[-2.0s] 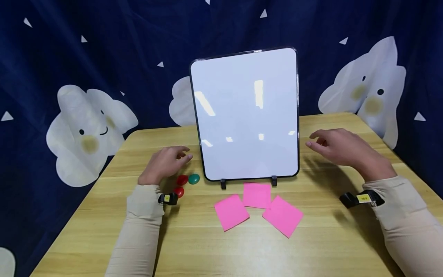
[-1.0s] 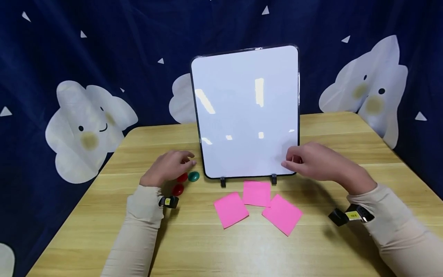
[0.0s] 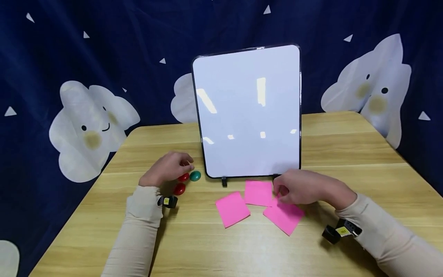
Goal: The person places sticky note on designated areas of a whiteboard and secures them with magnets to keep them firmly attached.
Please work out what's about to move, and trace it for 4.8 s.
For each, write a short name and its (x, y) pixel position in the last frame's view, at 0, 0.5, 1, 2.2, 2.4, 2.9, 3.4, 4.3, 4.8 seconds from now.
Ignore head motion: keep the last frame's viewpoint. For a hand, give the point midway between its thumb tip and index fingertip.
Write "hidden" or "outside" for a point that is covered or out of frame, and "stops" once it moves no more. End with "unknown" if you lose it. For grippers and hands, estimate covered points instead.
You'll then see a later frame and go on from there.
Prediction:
pink sticky note: (284, 215) (284, 216) (283, 216) (271, 198) (271, 198) (270, 183) (270, 167) (273, 148) (275, 138)
left hand: (192, 166) (194, 171) (194, 172) (195, 172) (195, 172) (195, 172) (197, 176) stops
right hand: (278, 200) (280, 202) (282, 197) (278, 190) (277, 188) (276, 174) (279, 160) (281, 140) (285, 129)

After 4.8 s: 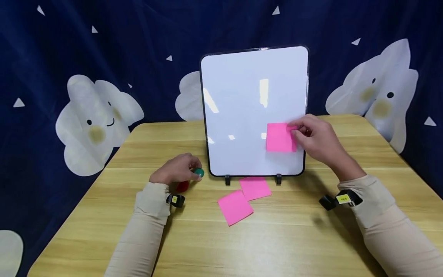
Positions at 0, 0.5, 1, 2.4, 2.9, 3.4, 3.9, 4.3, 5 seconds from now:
pink sticky note: (282, 138) (282, 131) (284, 128) (286, 124) (286, 123) stops
green round magnet: (199, 173) (198, 173) (199, 172) (199, 171) (199, 171) (199, 171) (199, 165) (200, 165) (200, 160)
left hand: (199, 176) (199, 175) (199, 175) (200, 174) (200, 173) (200, 173) (201, 168) (201, 167) (201, 162)
right hand: (291, 130) (292, 123) (293, 120) (295, 117) stops

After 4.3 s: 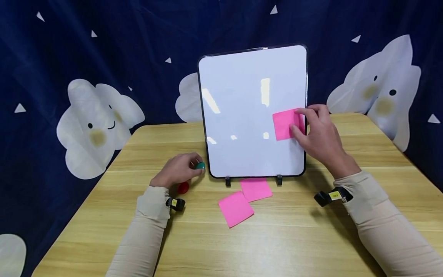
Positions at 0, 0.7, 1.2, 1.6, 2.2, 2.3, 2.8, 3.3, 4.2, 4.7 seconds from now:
green round magnet: (200, 166) (200, 161) (199, 156) (197, 151) (196, 145) (196, 144) (201, 140) (211, 136) (225, 134) (231, 130)
left hand: (201, 169) (201, 163) (200, 158) (198, 152) (197, 146) (197, 145) (202, 140) (212, 137) (227, 134) (233, 129)

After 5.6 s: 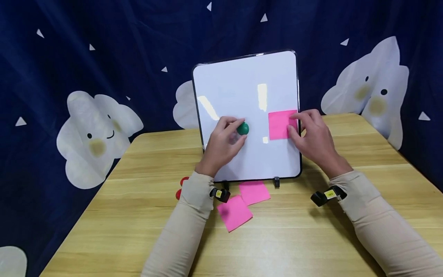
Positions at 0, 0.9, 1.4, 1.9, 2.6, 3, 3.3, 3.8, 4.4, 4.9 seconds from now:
green round magnet: (243, 129) (262, 121) (270, 118) (277, 114) (283, 112) stops
left hand: (244, 129) (264, 121) (272, 117) (278, 113) (284, 110) (284, 112) (284, 111) (284, 112) (281, 113) (269, 123)

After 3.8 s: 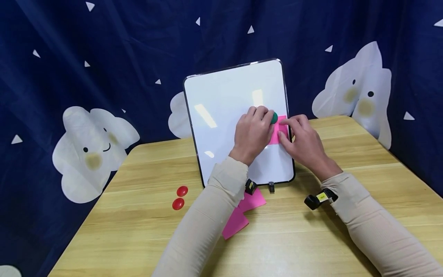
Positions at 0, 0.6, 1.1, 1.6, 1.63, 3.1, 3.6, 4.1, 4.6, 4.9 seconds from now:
left hand: (272, 117) (270, 119) (258, 129) (249, 142) (248, 142) (228, 157) (203, 153) (182, 154) (182, 169) (179, 180)
right hand: (280, 128) (281, 128) (283, 125) (283, 127) (282, 128) (250, 175) (252, 184) (250, 196) (250, 203) (252, 204)

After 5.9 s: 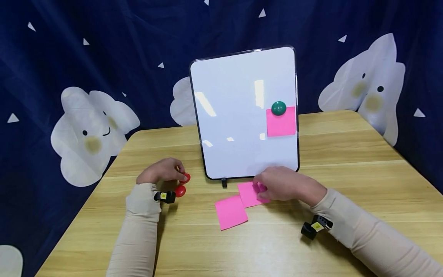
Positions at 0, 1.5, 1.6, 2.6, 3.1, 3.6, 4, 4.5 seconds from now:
pink sticky note: (253, 194) (258, 197) (258, 197) (258, 196) (260, 195) (257, 189) (256, 183) (254, 180)
right hand: (257, 197) (264, 197) (264, 197) (260, 187) (261, 185) (261, 179) (260, 174) (259, 172)

